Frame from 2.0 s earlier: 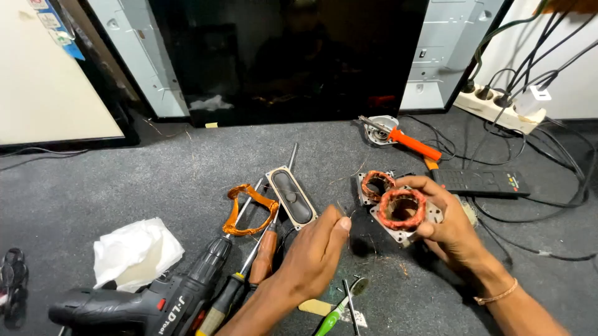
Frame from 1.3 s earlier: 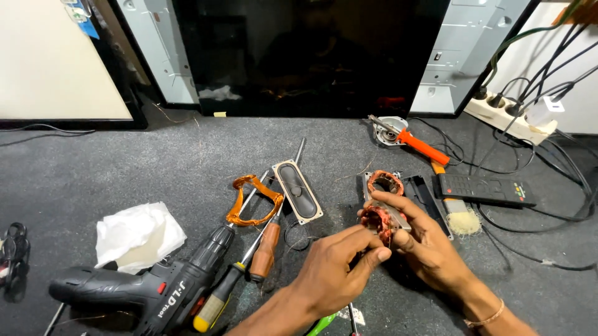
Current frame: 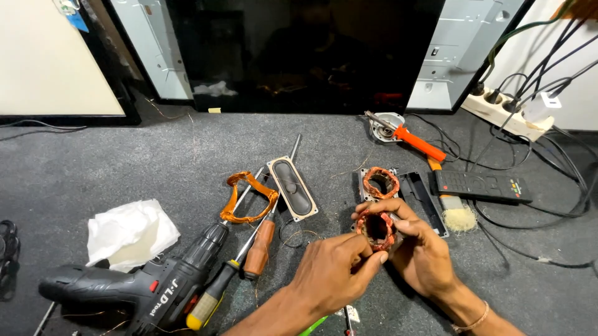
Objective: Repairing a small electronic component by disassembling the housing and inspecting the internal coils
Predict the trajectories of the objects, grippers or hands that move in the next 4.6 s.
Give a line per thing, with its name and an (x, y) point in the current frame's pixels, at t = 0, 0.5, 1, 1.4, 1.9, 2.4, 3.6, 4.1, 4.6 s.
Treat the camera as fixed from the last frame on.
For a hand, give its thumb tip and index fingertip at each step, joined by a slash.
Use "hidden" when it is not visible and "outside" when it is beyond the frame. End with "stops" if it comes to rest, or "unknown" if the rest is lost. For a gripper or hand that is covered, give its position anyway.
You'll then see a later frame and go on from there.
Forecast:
square motor stator with red windings: (378, 230) (387, 227) (381, 233) (370, 244) (379, 231) (384, 221) (374, 248) (368, 253) (389, 213)
left hand: (382, 256)/(361, 265) (374, 250)/(360, 254) (354, 232)/(344, 233) (350, 226)/(343, 236) (366, 234)/(368, 235) (381, 263)/(381, 262) (351, 227)/(346, 234) (355, 227)/(349, 236) (386, 260)/(380, 270)
right hand: (399, 226)/(371, 213) (412, 216)/(382, 206) (401, 230)/(371, 195) (376, 259)/(357, 208) (379, 244)/(371, 200) (390, 230)/(377, 190) (396, 263)/(358, 219) (358, 285)/(349, 223) (401, 229)/(391, 181)

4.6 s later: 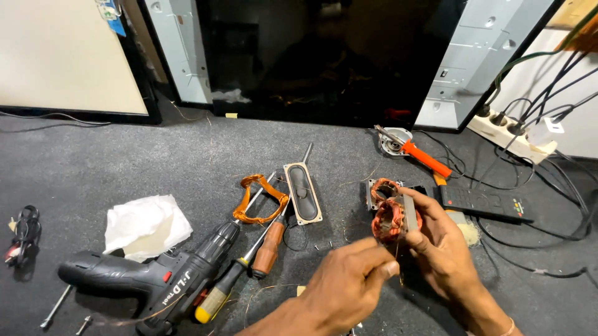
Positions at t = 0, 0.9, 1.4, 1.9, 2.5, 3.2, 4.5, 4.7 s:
square motor stator with red windings: (397, 220) (388, 238) (388, 238) (394, 225) (374, 253) (383, 225) (407, 222) (410, 217)
left hand: (393, 264)/(387, 274) (354, 227)/(351, 234) (350, 223)/(347, 232) (337, 250)/(338, 258) (346, 220)/(341, 231) (381, 252)/(370, 253) (342, 230)/(336, 244) (339, 228)/(328, 247)
right hand: (409, 235)/(400, 190) (422, 235)/(378, 203) (425, 219)/(375, 203) (427, 208)/(386, 209) (397, 245)/(360, 218) (390, 239)/(381, 204) (444, 207)/(404, 208) (446, 204)/(410, 200)

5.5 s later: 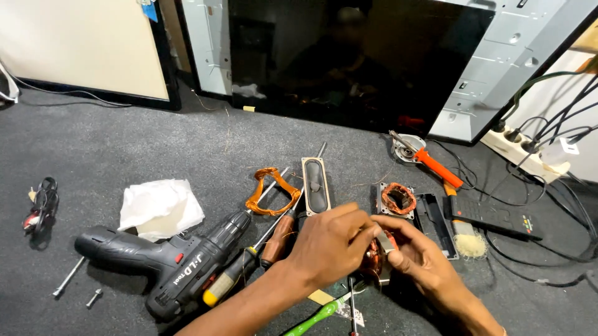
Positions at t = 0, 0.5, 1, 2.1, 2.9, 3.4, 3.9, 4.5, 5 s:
square motor stator with red windings: (380, 252) (399, 228) (417, 221) (384, 243) (408, 225) (414, 233) (398, 252) (384, 257) (394, 234)
left hand: (376, 228)/(363, 240) (386, 262)/(387, 266) (379, 246)/(375, 254) (377, 228)/(372, 241) (397, 268)/(396, 277) (378, 238)/(370, 249) (362, 208)/(356, 225) (378, 233)/(369, 241) (396, 257)/(389, 264)
right hand: (390, 255)/(369, 221) (424, 227)/(405, 198) (452, 215)/(431, 210) (386, 249)/(381, 211) (441, 214)/(409, 202) (442, 213)/(396, 218) (421, 225)/(378, 223) (393, 239)/(375, 223) (411, 225)/(400, 209)

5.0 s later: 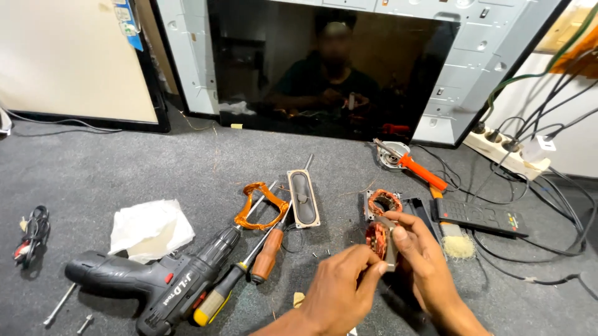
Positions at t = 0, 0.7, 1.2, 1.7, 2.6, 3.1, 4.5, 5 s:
square motor stator with red windings: (381, 242) (394, 243) (368, 263) (381, 244) (391, 241) (401, 242) (380, 242) (392, 239)
loose copper wire coil: (262, 206) (262, 206) (262, 206) (262, 206) (262, 206) (262, 206) (258, 224) (312, 266)
left hand: (382, 265)/(376, 272) (364, 252)/(360, 267) (349, 232)/(343, 245) (373, 262)/(366, 270) (378, 283)/(375, 281) (360, 257)/(354, 275) (364, 247)/(358, 254) (382, 280)/(380, 282)
right hand: (397, 232)/(386, 216) (419, 220)/(378, 221) (375, 256)/(360, 233) (385, 239)/(381, 215) (420, 221)/(386, 223) (426, 217)/(385, 217) (379, 247)/(384, 220) (417, 226)/(395, 213)

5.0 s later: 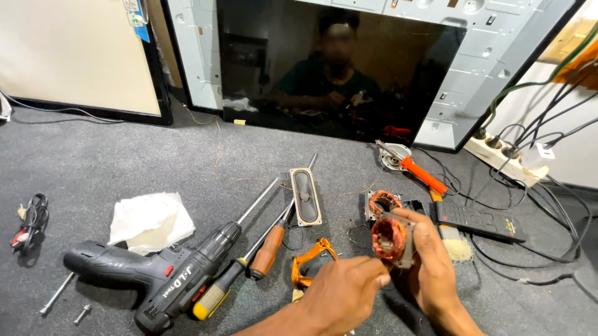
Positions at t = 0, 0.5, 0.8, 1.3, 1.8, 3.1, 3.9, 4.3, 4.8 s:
square motor stator with red windings: (392, 240) (406, 241) (398, 247) (410, 244) (421, 234) (441, 230) (425, 229) (416, 259) (404, 263)
loose copper wire coil: (313, 263) (306, 267) (324, 262) (355, 253) (362, 252) (373, 259) (351, 241) (353, 249) (351, 252)
left hand: (382, 279)/(380, 282) (369, 272)/(364, 281) (366, 268)/(360, 265) (369, 274)/(360, 249) (348, 251)/(350, 251) (369, 260)/(383, 248) (340, 239)/(354, 230) (344, 244)/(347, 237) (344, 243)/(341, 246)
right hand: (419, 227)/(397, 214) (428, 218)/(385, 226) (416, 223)/(376, 230) (421, 222)/(387, 225) (429, 219)/(397, 218) (441, 224)/(425, 217) (443, 203)/(394, 216) (409, 240)/(383, 242) (397, 243)/(395, 239)

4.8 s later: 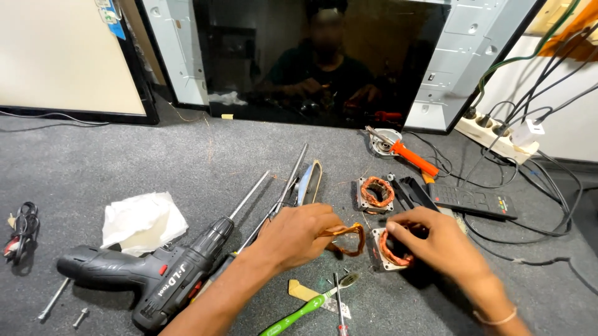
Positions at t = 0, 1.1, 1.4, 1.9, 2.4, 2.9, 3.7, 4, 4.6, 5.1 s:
loose copper wire coil: (345, 240) (354, 223) (358, 221) (363, 225) (359, 222) (354, 215) (348, 195) (370, 218) (358, 251) (345, 225)
left hand: (338, 231)/(335, 235) (362, 214)/(359, 214) (351, 233)/(362, 217) (354, 235)/(365, 213) (339, 227)/(355, 216) (325, 240)/(344, 208) (321, 213)/(339, 181) (357, 230)/(356, 226) (359, 231)/(350, 234) (331, 198)/(320, 210)
right hand: (391, 228)/(388, 224) (357, 253)/(363, 255) (355, 254)/(357, 250) (358, 253)/(354, 250) (361, 253)/(366, 259) (372, 261)/(371, 270) (377, 236)/(361, 227) (370, 238)/(365, 229) (365, 242)/(368, 254) (363, 255)/(360, 266)

